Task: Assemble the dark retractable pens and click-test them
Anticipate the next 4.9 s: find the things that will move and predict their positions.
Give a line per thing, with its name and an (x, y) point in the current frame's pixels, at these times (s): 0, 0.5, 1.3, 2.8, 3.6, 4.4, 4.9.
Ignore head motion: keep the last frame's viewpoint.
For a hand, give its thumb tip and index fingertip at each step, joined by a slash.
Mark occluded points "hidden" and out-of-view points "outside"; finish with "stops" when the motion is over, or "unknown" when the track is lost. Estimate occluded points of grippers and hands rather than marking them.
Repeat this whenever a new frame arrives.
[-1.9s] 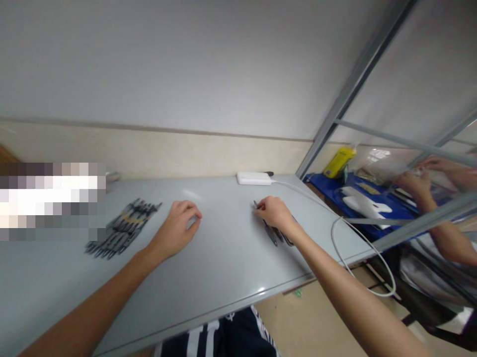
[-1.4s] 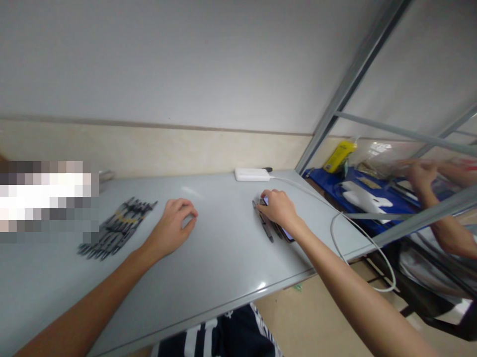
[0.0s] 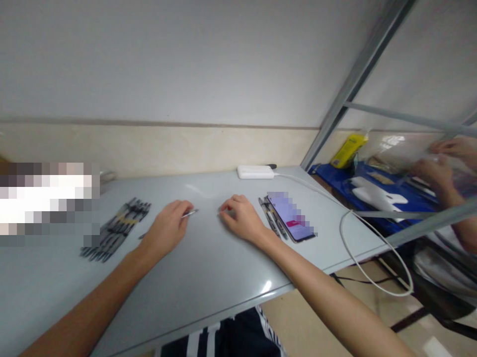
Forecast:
dark retractable pen: (171, 223) (207, 222) (219, 214) (216, 206) (215, 203) (213, 208) (214, 203)
left hand: (187, 215)/(195, 213) (207, 223)/(207, 220) (205, 212)/(204, 221) (197, 203)/(193, 218) (192, 198)/(185, 226) (193, 197)/(188, 224) (190, 195)/(185, 219)
right hand: (222, 213)/(221, 212) (223, 221)/(223, 219) (229, 213)/(229, 223) (233, 203)/(229, 205) (235, 203)/(233, 200) (232, 205)/(227, 213) (233, 204)/(232, 199)

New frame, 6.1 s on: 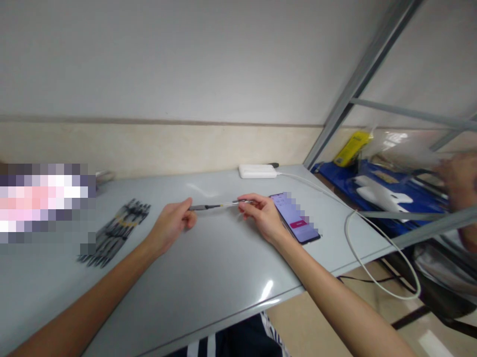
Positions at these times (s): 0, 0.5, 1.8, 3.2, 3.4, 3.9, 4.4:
dark retractable pen: (217, 205) (220, 207) (222, 210) (224, 213) (221, 207) (224, 213) (223, 214)
left hand: (194, 198)/(190, 223) (196, 199)/(191, 222) (206, 211)/(203, 208) (205, 209)/(203, 208) (201, 205)/(199, 209) (202, 207)/(200, 211) (207, 212)/(207, 215)
right hand: (239, 204)/(238, 199) (235, 210)/(233, 204) (240, 197)/(233, 219) (233, 208)/(234, 223) (231, 216)/(230, 203) (231, 215)/(233, 226) (231, 217)/(226, 215)

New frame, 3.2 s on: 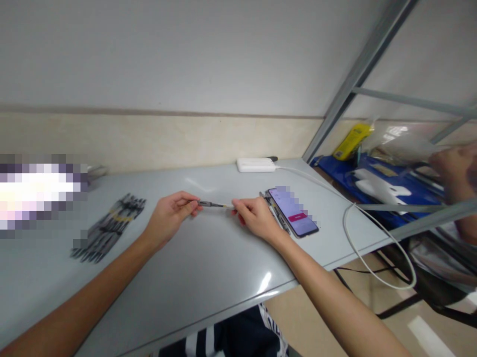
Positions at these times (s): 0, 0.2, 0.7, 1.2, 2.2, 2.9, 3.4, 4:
dark retractable pen: (221, 206) (218, 201) (222, 207) (220, 208) (223, 207) (251, 192) stops
left hand: (202, 202)/(200, 202) (198, 199)/(196, 203) (198, 201)/(196, 205) (204, 206)/(204, 209) (207, 208)/(207, 210) (209, 217)/(210, 222) stops
right hand: (230, 201)/(231, 216) (228, 209)/(228, 196) (228, 209)/(231, 220) (228, 210)/(224, 209) (231, 201)/(231, 212) (262, 154)/(263, 178) (263, 150)/(261, 180) (256, 153)/(259, 178)

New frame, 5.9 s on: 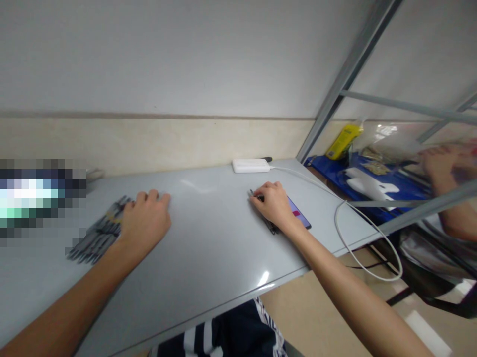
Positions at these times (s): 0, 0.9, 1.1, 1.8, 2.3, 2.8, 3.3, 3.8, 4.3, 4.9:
dark retractable pen: hidden hidden hidden (206, 219) (217, 200) (216, 198) (216, 211) (217, 215) (212, 214) (200, 233)
left hand: (164, 208)/(165, 204) (161, 207)/(162, 206) (160, 207)/(162, 206) (212, 219)/(214, 208) (196, 204)/(196, 200) (193, 201)/(190, 197) (198, 210)/(199, 212) (198, 215)/(194, 225) (199, 215)/(198, 216) (203, 212)/(191, 224)
right hand: (252, 197)/(254, 198) (249, 194)/(248, 192) (236, 188)/(235, 187) (207, 228)/(204, 224) (232, 201)/(234, 196) (232, 200)/(233, 195) (224, 213)/(220, 224) (223, 216)/(227, 224) (218, 216)/(218, 225) (203, 231)/(206, 261)

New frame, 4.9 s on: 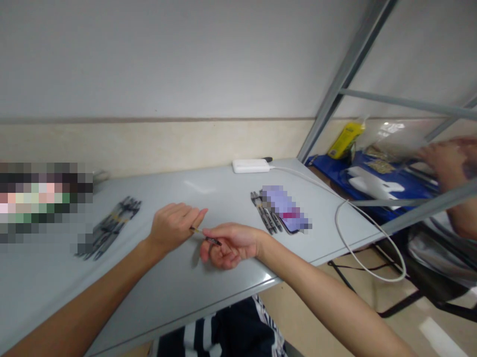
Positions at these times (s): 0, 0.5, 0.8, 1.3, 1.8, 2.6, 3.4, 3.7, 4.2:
dark retractable pen: (198, 232) (200, 223) (208, 209) (212, 203) (216, 200) (213, 200) (211, 197) (208, 194) (208, 192)
left hand: (201, 212)/(190, 223) (193, 219)/(193, 225) (202, 214)/(196, 216) (193, 205)/(193, 211) (193, 200)/(192, 202) (188, 197)/(187, 208) (184, 193)/(185, 209) (179, 190)/(177, 210) (177, 188)/(175, 209)
right hand: (202, 230)/(204, 258) (202, 232)/(214, 244) (213, 211)/(221, 224) (219, 204)/(218, 206) (227, 199)/(225, 198) (228, 198)/(225, 192) (229, 196)/(229, 194) (235, 189)/(235, 190) (245, 183)/(245, 184)

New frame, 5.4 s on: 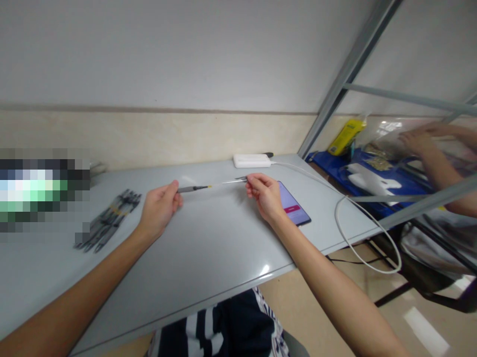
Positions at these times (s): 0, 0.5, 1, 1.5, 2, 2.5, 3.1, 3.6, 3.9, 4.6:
dark retractable pen: (209, 185) (209, 186) (213, 189) (215, 189) (216, 192) (216, 192) (218, 196) (216, 199) stops
left hand: (178, 182)/(176, 201) (178, 181)/(175, 202) (186, 184)/(186, 205) (193, 189)/(192, 197) (195, 195)/(191, 191) (196, 194)/(190, 191) (199, 197)/(193, 196) (200, 200)/(193, 199) (202, 201)/(198, 200) (201, 199)/(202, 202)
right hand: (247, 177)/(248, 178) (248, 177)/(247, 178) (237, 184)/(237, 183) (234, 188)/(234, 187) (233, 186)/(234, 198) (232, 188)/(233, 198) (229, 195)/(228, 201) (228, 196)/(235, 209) (231, 190)/(232, 203) (227, 192)/(231, 207)

